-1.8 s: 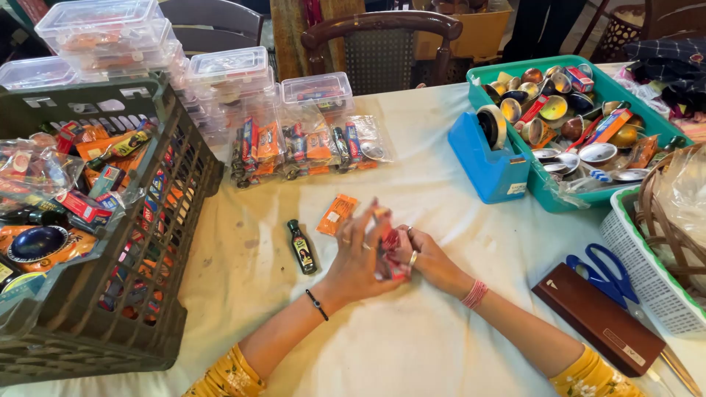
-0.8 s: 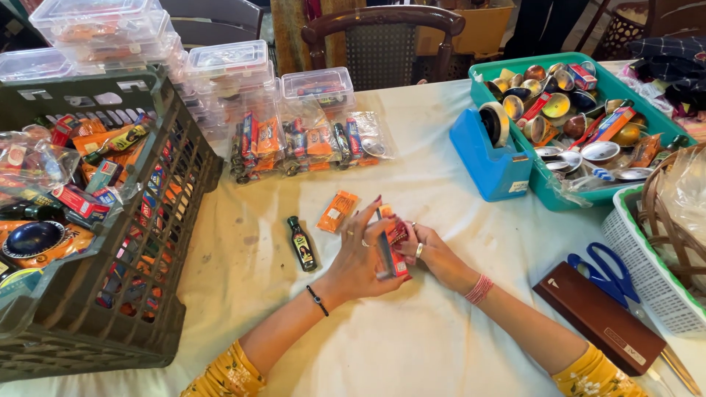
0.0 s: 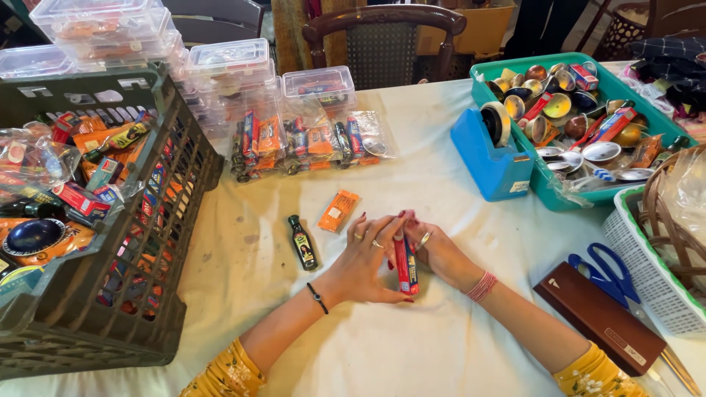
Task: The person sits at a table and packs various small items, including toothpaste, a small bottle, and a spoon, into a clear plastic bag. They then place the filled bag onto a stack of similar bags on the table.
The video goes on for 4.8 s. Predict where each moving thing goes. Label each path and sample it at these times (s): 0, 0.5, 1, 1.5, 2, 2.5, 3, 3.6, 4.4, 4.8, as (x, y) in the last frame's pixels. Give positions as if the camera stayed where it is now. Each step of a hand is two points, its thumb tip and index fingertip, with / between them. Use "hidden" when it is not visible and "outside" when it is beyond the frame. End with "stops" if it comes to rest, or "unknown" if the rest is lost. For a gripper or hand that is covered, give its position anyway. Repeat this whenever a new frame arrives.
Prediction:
red and blue toothpaste box: (406, 260) (372, 217) (410, 252) (411, 264) (385, 224) (400, 240) (394, 208) (417, 189) stops
orange sachet: (339, 211) (339, 211) (339, 211) (339, 211) (339, 211) (339, 211) (339, 211) (350, 195) (377, 230) (374, 232)
red patterned cloth: (402, 225) (397, 231) (412, 212) (412, 220) (404, 223) (409, 220) (424, 217) (453, 200) (383, 221) (378, 226)
left hand: (409, 303)/(399, 218) (396, 252)/(349, 189) (408, 291)/(399, 218) (411, 308)/(407, 222) (404, 257)/(367, 198) (410, 275)/(389, 216) (393, 239)/(360, 194) (377, 229)/(357, 197) (367, 236)/(378, 224) (353, 218)/(385, 218)
right hand: (411, 221)/(393, 235) (398, 248)/(384, 234) (422, 216)/(401, 224) (420, 218)/(401, 226) (401, 234)/(386, 221) (407, 230)/(392, 231) (422, 216)/(422, 217) (445, 208)/(460, 188) (403, 251)/(381, 233) (377, 278)/(370, 243)

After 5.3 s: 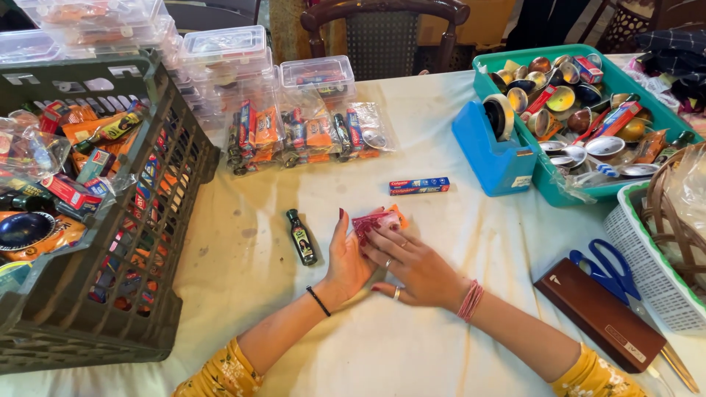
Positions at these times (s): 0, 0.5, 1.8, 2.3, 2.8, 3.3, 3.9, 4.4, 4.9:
orange sachet: (388, 221) (387, 219) (389, 220) (390, 219) (388, 223) (387, 226) (397, 234) (382, 235) (380, 237)
red patterned cloth: (373, 225) (373, 225) (376, 229) (374, 229) (379, 221) (408, 222) (425, 211) (396, 214) (397, 213)
left hand: (339, 212)/(384, 209) (338, 211)/(383, 210) (336, 212)/(380, 210) (336, 212)/(381, 210) (336, 210)/(381, 209) (367, 221)/(393, 223) (389, 236)/(400, 223) (354, 211)/(391, 214) (345, 209)/(389, 210)
right hand: (373, 288)/(365, 245) (374, 280)/(365, 242) (377, 281)/(375, 253) (375, 283)/(368, 249) (385, 259)/(371, 230) (410, 227)/(405, 217) (428, 209)/(421, 204) (401, 247)/(395, 213) (416, 246)/(388, 228)

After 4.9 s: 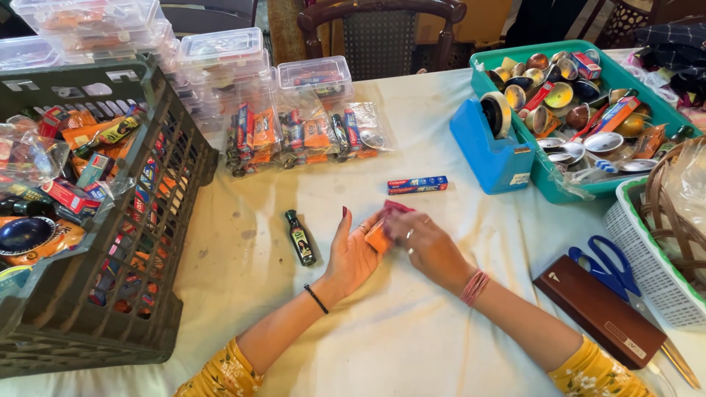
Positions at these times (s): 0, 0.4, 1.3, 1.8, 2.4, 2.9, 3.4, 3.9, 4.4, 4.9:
orange sachet: (378, 235) (381, 233) (380, 234) (380, 236) (390, 215) (372, 244) (390, 230) (385, 223) (398, 246) (387, 219)
red patterned cloth: (396, 211) (396, 211) (390, 214) (391, 213) (380, 229) (383, 237) (398, 219) (415, 217) (403, 213) (417, 215)
left hand: (343, 208)/(388, 208) (344, 206)/(389, 209) (340, 205)/(386, 206) (342, 206)/(388, 207) (338, 209)/(381, 207) (354, 211)/(389, 213) (377, 224)/(401, 238) (366, 221)/(390, 227) (390, 235)/(395, 232) (380, 226)/(378, 208)
right hand: (415, 244)/(387, 226) (405, 233)/(389, 213) (403, 235)/(391, 216) (403, 235)/(393, 211) (393, 259)/(374, 239) (392, 249)/(389, 227) (408, 221)/(403, 215) (425, 208)/(413, 215) (414, 213)/(407, 215) (429, 205)/(420, 200)

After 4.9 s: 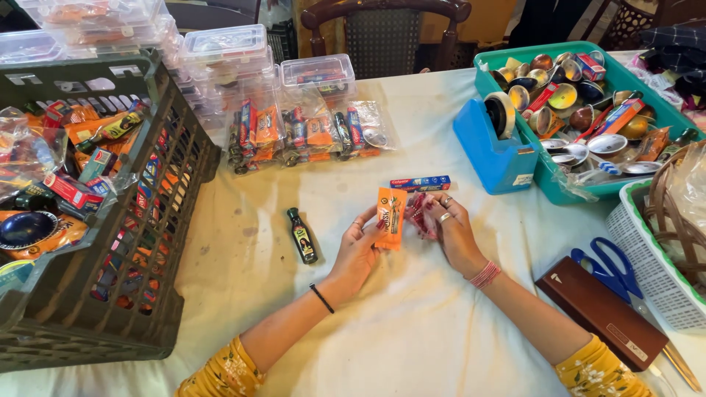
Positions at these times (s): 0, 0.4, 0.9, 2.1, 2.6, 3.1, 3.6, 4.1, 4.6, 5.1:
orange sachet: (389, 218) (373, 219) (393, 234) (446, 199) stops
small dark green bottle: (302, 236) (302, 236) (302, 236) (349, 228) (379, 234) (376, 232) (379, 242) (388, 236) (385, 233) (385, 239)
red patterned cloth: (419, 214) (406, 228) (417, 214) (406, 209) (390, 203) (392, 207) (391, 212) (401, 206) (410, 214) (412, 218)
left hand: (382, 225)/(380, 207) (380, 227)/(378, 216) (390, 235)/(387, 220) (354, 232)/(343, 215) (375, 235)/(385, 225) (363, 222)/(381, 227) (379, 226)/(392, 224) (389, 232)/(399, 229) (375, 225)/(392, 223) (379, 228)/(392, 227)
right hand: (431, 205)/(422, 200) (410, 219)/(402, 218) (416, 210)/(406, 224) (419, 230)/(401, 211) (401, 237)/(386, 214) (407, 239)/(388, 215) (397, 241)/(399, 232) (418, 225)/(402, 204) (412, 224)/(408, 210) (412, 227)/(409, 213)

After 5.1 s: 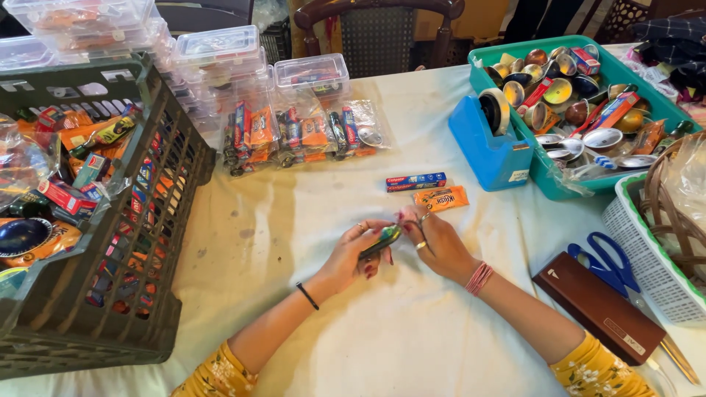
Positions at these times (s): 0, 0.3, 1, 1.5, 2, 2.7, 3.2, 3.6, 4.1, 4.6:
small dark green bottle: (382, 240) (391, 231) (385, 218) (377, 214) (379, 232) (380, 233) (373, 238) (372, 236) (382, 234) (387, 241)
red patterned cloth: (409, 218) (412, 207) (378, 232) (373, 215) (393, 200) (395, 208) (394, 205) (394, 206) (397, 213) (400, 213)
left hand: (376, 229)/(389, 228) (386, 235)/(396, 236) (356, 217)/(389, 231) (361, 218)/(380, 220) (392, 242)/(388, 239) (382, 235)/(389, 226) (358, 220)/(387, 224) (355, 218)/(385, 222) (377, 233)/(386, 230) (379, 231)/(395, 227)
right hand: (409, 228)/(405, 214) (417, 208)/(410, 207) (387, 266)/(367, 256) (384, 270)/(364, 246) (396, 244)/(387, 215) (411, 233)/(396, 210) (406, 239)/(388, 212) (402, 242)/(381, 217) (402, 224)/(396, 214) (417, 223)/(404, 206)

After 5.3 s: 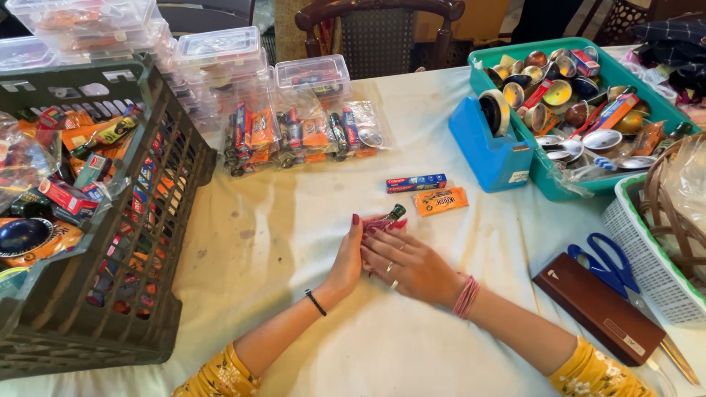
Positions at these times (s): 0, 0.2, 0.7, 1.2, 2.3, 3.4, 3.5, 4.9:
small dark green bottle: (384, 222) (373, 237) (375, 239) (397, 237) (378, 236) (361, 213) (363, 215) (385, 208)
red patterned cloth: (382, 228) (391, 212) (390, 224) (413, 205) (394, 212) (371, 190) (374, 196) (396, 191)
left hand: (353, 216)/(386, 218) (356, 218)/(387, 224) (367, 220)/(380, 240) (402, 249)/(404, 229) (365, 219)/(388, 232) (352, 202)/(363, 212) (355, 204)/(365, 213) (369, 215)/(377, 209)
right hand: (381, 268)/(363, 248) (392, 244)/(382, 224) (396, 245)/(387, 221) (421, 208)/(413, 216) (399, 237)/(389, 218) (377, 211)/(365, 193) (381, 207)/(371, 189) (402, 184)/(398, 195)

